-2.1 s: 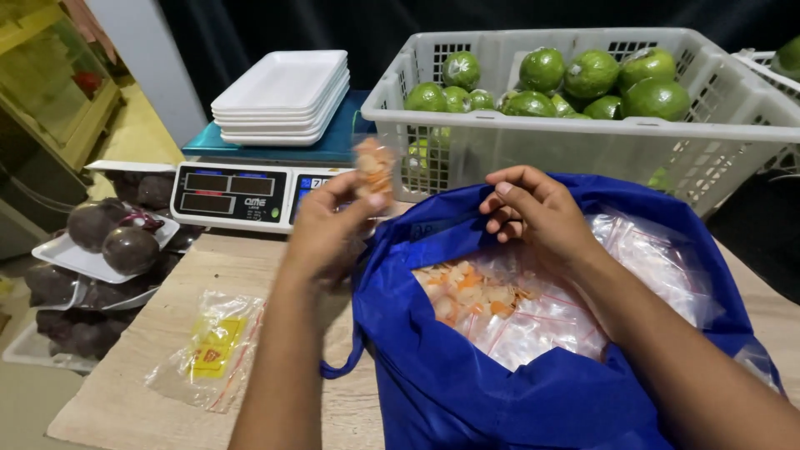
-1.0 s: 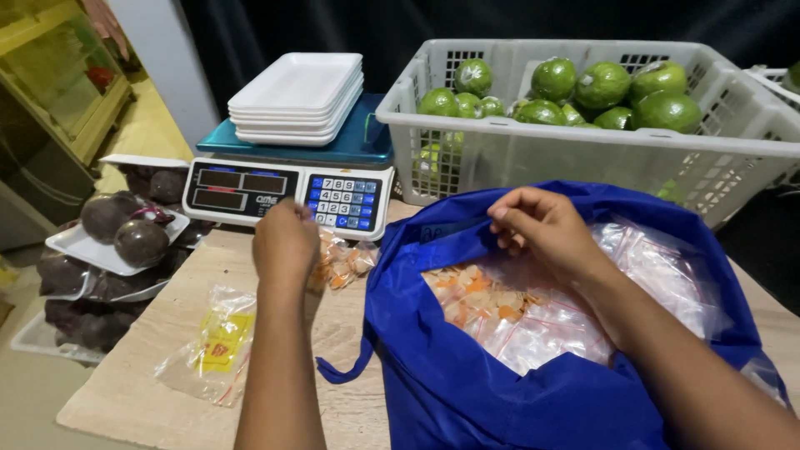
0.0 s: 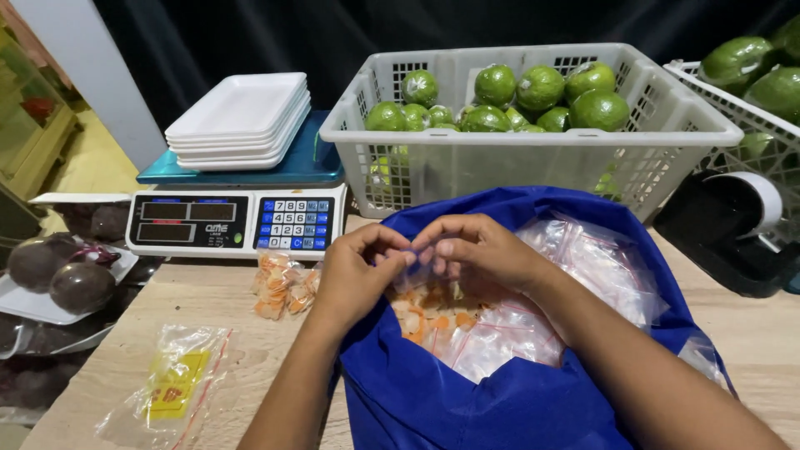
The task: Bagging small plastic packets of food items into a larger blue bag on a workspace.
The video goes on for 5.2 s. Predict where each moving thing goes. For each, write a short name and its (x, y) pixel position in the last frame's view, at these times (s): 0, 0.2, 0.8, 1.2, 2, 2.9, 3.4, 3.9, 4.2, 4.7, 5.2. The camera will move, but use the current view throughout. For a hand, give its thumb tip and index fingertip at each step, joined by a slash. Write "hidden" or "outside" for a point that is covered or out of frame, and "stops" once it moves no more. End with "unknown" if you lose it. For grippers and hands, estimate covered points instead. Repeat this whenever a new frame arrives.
small clear zip bag: (414, 262) (419, 249) (410, 222) (406, 238) (417, 245) (426, 253) (412, 239) (397, 234) (397, 233) (404, 236) (423, 256)
left hand: (410, 260)/(408, 245) (410, 254)/(408, 235) (396, 248)/(396, 244) (425, 267)/(421, 262) (413, 264)/(415, 268) (438, 281)/(428, 223) (435, 261)/(411, 206) (415, 244)/(400, 206) (417, 245)/(397, 205) (425, 250)/(403, 206) (446, 274)/(429, 222)
right hand: (432, 249)/(414, 248) (434, 238)/(432, 235) (432, 228)/(436, 205) (421, 258)/(419, 251) (428, 252)/(431, 255) (440, 245)/(440, 250) (436, 237)/(434, 248) (419, 305)/(408, 291) (411, 341)/(394, 313) (436, 321)/(436, 317) (458, 245)/(447, 246)

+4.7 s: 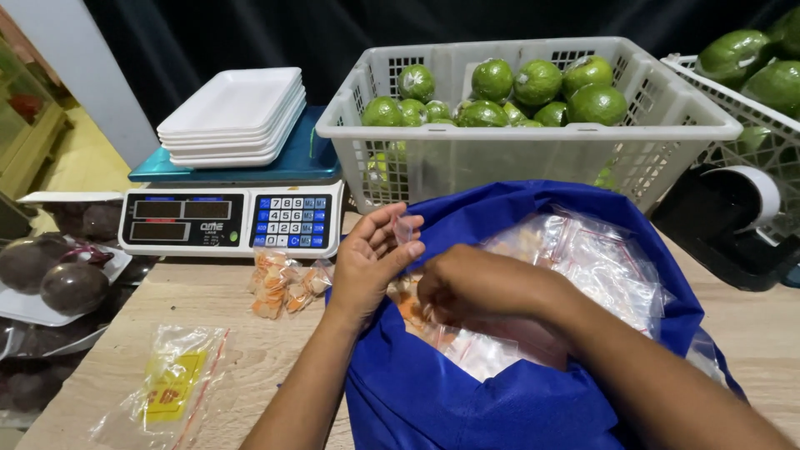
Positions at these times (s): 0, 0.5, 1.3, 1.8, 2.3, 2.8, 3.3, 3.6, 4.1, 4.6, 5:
small clear zip bag: (402, 234) (423, 254) (432, 256) (431, 258) (429, 259) (434, 261) (437, 261) (437, 262) (436, 261) (405, 240) (406, 240)
pinch of orange and white chips: hidden (448, 230) (446, 233) (440, 241) (450, 251) (437, 255) hidden hidden hidden hidden hidden
left hand: (425, 248)/(402, 204) (445, 273)/(428, 219) (456, 279)/(437, 222) (457, 281)/(437, 223) (456, 281)/(436, 225) (458, 283)/(440, 231) (456, 281)/(440, 238) (458, 282)/(440, 240) (457, 277)/(439, 235) (429, 248)/(406, 214) (431, 250)/(407, 214)
right hand: (437, 319)/(436, 315) (459, 243)/(447, 244) (451, 242)/(449, 249) (445, 245)/(446, 253) (451, 247)/(464, 257) (453, 246)/(449, 251) (465, 242)/(445, 250) (449, 242)/(435, 242) (446, 234)/(436, 236) (438, 333)/(440, 317) (432, 333)/(443, 320)

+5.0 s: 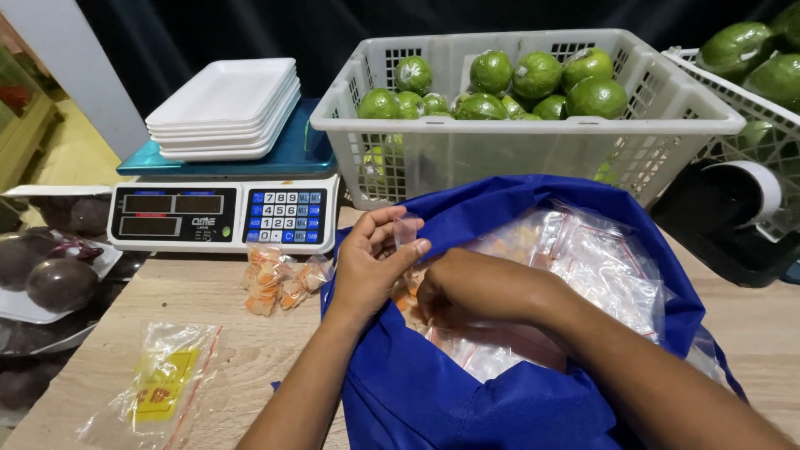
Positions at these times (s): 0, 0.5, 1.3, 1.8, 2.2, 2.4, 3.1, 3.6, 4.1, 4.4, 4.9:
small clear zip bag: (402, 236) (426, 252) (433, 257) (432, 256) (416, 242) (407, 242) (402, 240) (410, 245) (423, 253) (425, 255) (428, 258)
left hand: (428, 246)/(403, 209) (446, 271)/(429, 221) (452, 279)/(439, 231) (453, 280)/(440, 233) (437, 257)/(423, 218) (417, 237)/(408, 213) (418, 241)/(407, 218) (431, 249)/(417, 220) (447, 273)/(434, 227) (448, 275)/(438, 230) (448, 278)/(441, 237)
right hand: (429, 331)/(440, 318) (459, 237)/(454, 239) (442, 245)/(443, 242) (445, 237)/(432, 235) (459, 236)/(441, 240) (447, 310)/(430, 299) (437, 322)/(434, 316) (453, 266)/(450, 265) (441, 239)/(430, 237) (436, 250)/(424, 236) (441, 257)/(439, 256)

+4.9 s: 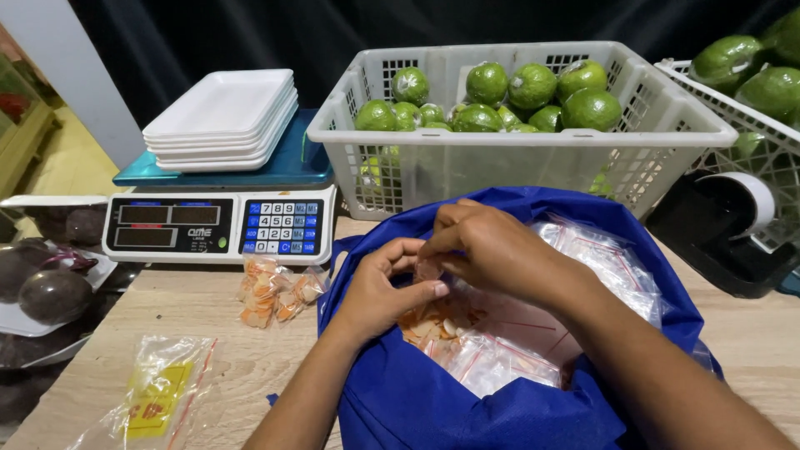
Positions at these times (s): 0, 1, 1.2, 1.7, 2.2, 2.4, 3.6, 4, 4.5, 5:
small clear zip bag: (426, 269) (403, 252) (405, 253) (418, 266) (414, 274) (416, 274) (420, 252) (432, 236) (426, 262) (434, 242)
left hand: (446, 289)/(440, 247) (421, 254)/(409, 226) (423, 257)/(412, 226) (439, 285)/(430, 243) (437, 292)/(438, 245) (437, 293)/(439, 246) (447, 284)/(418, 256) (413, 248)/(409, 254) (413, 257)/(410, 262) (427, 257)/(416, 235)
right hand: (439, 268)/(437, 267) (434, 316)/(432, 312) (451, 285)/(448, 286) (445, 254)/(446, 250) (433, 288)/(428, 282) (434, 270)/(427, 264) (439, 240)/(436, 243) (451, 218)/(453, 226) (444, 249)/(439, 254) (446, 228)/(449, 242)

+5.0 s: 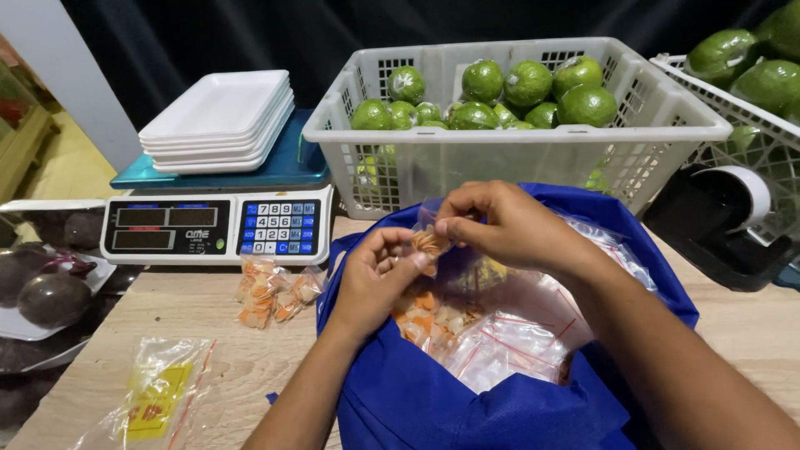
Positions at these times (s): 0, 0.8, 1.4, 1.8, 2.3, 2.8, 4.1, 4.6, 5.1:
small clear zip bag: (429, 241) (426, 280) (417, 255) (406, 252) (395, 248) (398, 250) (417, 265) (418, 266) (417, 272)
left hand: (423, 256)/(411, 234) (420, 252)/(417, 247) (435, 266)/(413, 219) (428, 270)/(415, 236) (419, 251)/(402, 226) (423, 251)/(407, 224) (447, 281)/(436, 245) (442, 280)/(432, 247) (443, 287)/(440, 253)
right hand: (440, 227)/(443, 241) (436, 267)/(435, 266) (433, 249)/(433, 257) (424, 226)/(415, 239) (439, 243)/(433, 245) (420, 335)/(418, 324) (426, 245)/(417, 236) (427, 251)/(426, 243) (423, 259)/(421, 257)

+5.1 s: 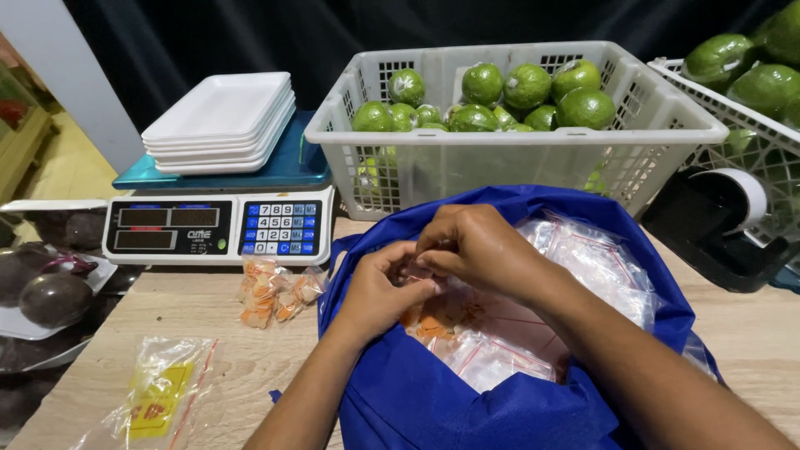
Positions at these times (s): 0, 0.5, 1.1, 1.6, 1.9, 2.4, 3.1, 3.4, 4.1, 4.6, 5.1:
small clear zip bag: (416, 271) (417, 275) (417, 271) (407, 266) (407, 267) (422, 274) (423, 275) (418, 278) (394, 259) (397, 261) (410, 269)
left hand: (442, 286)/(440, 253) (447, 294)/(438, 255) (440, 291)/(433, 242) (430, 278)/(416, 229) (426, 277)/(421, 248) (446, 301)/(439, 245) (443, 304)/(439, 242) (440, 306)/(439, 256) (418, 271)/(409, 227) (419, 271)/(413, 229) (427, 288)/(430, 240)
right hand: (423, 258)/(421, 257) (420, 252)/(430, 250) (436, 256)/(437, 257) (438, 349)/(438, 344) (428, 334)/(432, 326) (428, 261)/(430, 250) (431, 240)/(418, 242) (439, 256)/(418, 257) (421, 336)/(422, 328) (438, 302)/(429, 305) (437, 256)/(428, 256)

